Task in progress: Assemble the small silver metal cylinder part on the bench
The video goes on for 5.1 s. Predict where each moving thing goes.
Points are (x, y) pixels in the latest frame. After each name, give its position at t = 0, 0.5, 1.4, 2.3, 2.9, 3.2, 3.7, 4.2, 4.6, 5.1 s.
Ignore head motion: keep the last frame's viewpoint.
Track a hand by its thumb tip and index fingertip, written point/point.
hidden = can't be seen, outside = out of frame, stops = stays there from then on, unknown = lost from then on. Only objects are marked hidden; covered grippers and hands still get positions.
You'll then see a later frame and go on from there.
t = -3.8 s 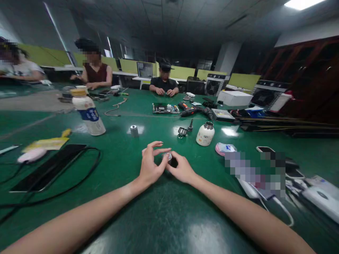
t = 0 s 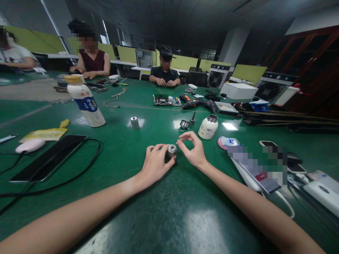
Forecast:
right hand: (178, 142)/(180, 139) (173, 144)/(175, 143) (173, 145)/(172, 146) (172, 146)/(172, 141) (179, 143)/(180, 141) (172, 145)/(174, 144) (172, 145)/(173, 144) (184, 145)/(184, 146) (176, 150)/(177, 155) (177, 151)/(175, 155)

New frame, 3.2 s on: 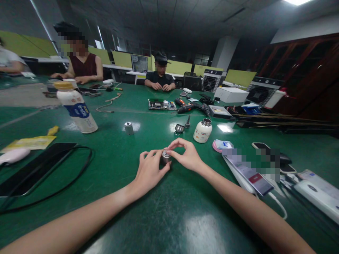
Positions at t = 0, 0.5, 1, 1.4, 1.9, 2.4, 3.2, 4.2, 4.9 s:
left hand: (168, 162)/(167, 154) (169, 161)/(168, 156) (168, 162)/(167, 153) (171, 165)/(170, 159) (170, 164)/(169, 160) (170, 164)/(170, 158) (168, 156)/(172, 152) stops
right hand: (167, 151)/(168, 149) (167, 150)/(168, 149) (179, 150)/(179, 151) (170, 155)/(171, 160) (172, 156)/(170, 160) (174, 155)/(171, 158) (166, 165)/(166, 156) (164, 166)/(165, 157) (165, 165)/(163, 157)

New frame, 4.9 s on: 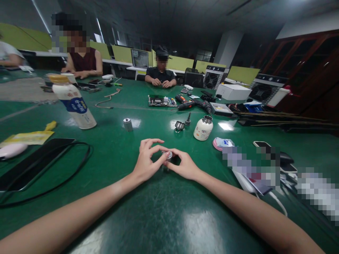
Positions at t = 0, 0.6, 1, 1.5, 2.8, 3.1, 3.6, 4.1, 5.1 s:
left hand: (168, 152)/(169, 152) (165, 149)/(167, 148) (157, 148)/(156, 147) (165, 152)/(168, 151) (163, 148)/(163, 147) (164, 151)/(165, 149) (164, 152)/(169, 151) (166, 152)/(171, 151) (161, 151)/(158, 152)

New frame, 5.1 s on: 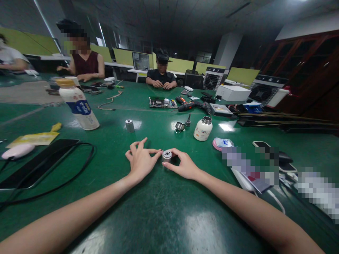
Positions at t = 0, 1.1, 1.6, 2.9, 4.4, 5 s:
left hand: (161, 151)/(159, 152) (167, 153)/(167, 151) (167, 152)/(168, 150) (166, 151)/(168, 149) (162, 147)/(162, 146) (167, 151)/(167, 150)

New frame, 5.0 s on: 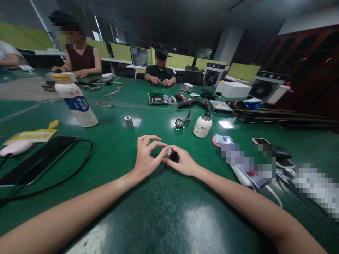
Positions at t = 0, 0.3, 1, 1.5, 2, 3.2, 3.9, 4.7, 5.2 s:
left hand: (166, 147)/(166, 146) (164, 148)/(167, 148) (168, 159)/(170, 138) (171, 158)/(175, 146) (172, 159)/(172, 147) (175, 160)/(169, 154) stops
right hand: (163, 161)/(163, 152) (163, 161)/(163, 152) (175, 150)/(169, 152) (169, 154)/(165, 146) (172, 146)/(173, 143) (174, 150)/(168, 153) (173, 155)/(169, 152) (176, 159)/(173, 149) (177, 157)/(174, 147)

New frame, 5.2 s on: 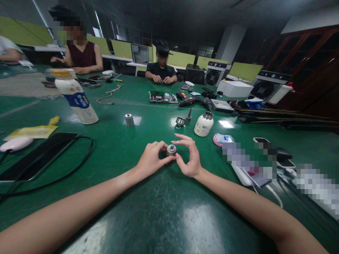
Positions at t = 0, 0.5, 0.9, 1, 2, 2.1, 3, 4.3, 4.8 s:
right hand: (178, 155)/(176, 145) (174, 152)/(171, 146) (176, 142)/(178, 142) (179, 141)/(180, 141) (175, 145)/(175, 146) (176, 145)/(176, 146) (173, 147)/(181, 142) (174, 145)/(175, 145) (182, 141)/(184, 138)

